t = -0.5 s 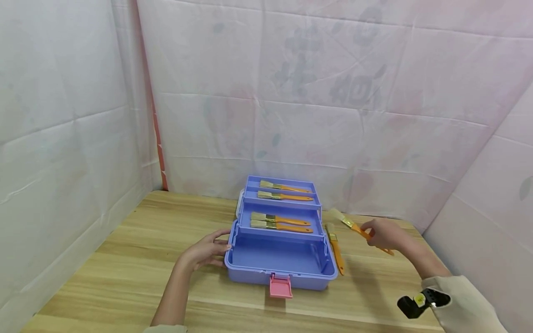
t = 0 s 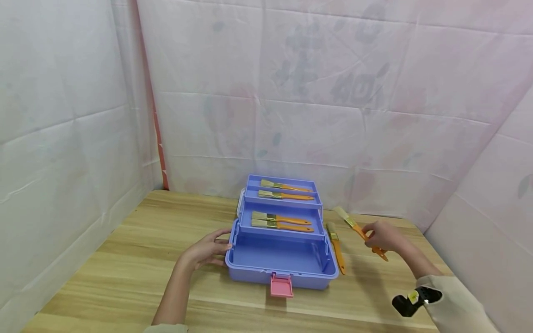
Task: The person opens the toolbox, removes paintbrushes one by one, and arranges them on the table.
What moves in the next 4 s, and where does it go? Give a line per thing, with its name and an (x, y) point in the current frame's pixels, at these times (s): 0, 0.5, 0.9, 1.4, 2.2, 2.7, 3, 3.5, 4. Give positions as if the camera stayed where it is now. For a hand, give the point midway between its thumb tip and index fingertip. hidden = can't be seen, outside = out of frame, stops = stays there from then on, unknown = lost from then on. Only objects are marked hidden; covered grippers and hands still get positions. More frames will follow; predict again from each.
orange-handled paintbrush: (359, 230) (360, 234) (356, 236) (354, 238) (350, 242) (354, 245) stops
right hand: (371, 243) (371, 245) (366, 246) (363, 247) (360, 251) (364, 254) stops

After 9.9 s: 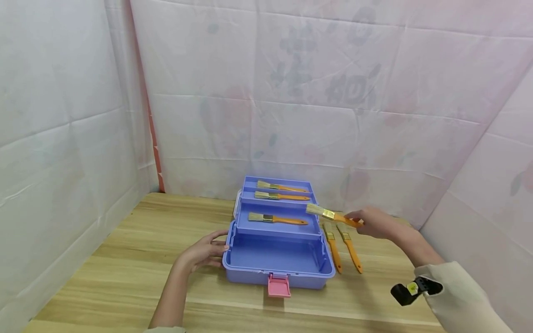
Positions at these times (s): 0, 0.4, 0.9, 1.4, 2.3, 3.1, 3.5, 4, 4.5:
orange-handled paintbrush: hidden (348, 219) (362, 220) (367, 225) (366, 231) (366, 236) stops

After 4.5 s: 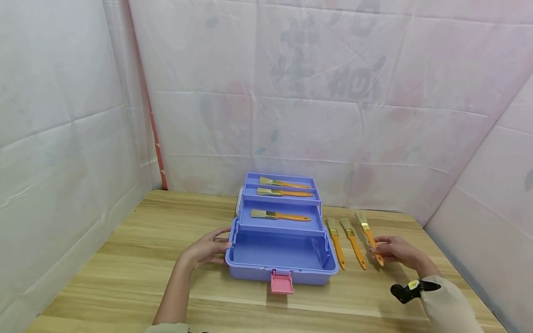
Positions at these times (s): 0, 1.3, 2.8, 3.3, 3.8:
right hand: (380, 248) (381, 250) (378, 250) (382, 239) (369, 221)

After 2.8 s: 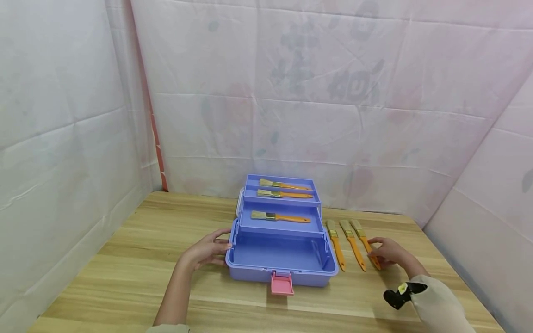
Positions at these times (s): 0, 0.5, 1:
right hand: (378, 252) (382, 240) (369, 222)

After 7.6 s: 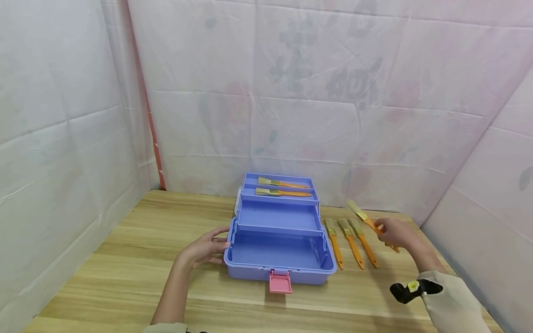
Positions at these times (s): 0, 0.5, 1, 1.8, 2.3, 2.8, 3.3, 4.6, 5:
orange-handled paintbrush: (371, 223) (372, 229) (374, 233) (376, 234) (381, 237) (377, 241) stops
right hand: (386, 235) (385, 240) (386, 243) (388, 244) (394, 247) stops

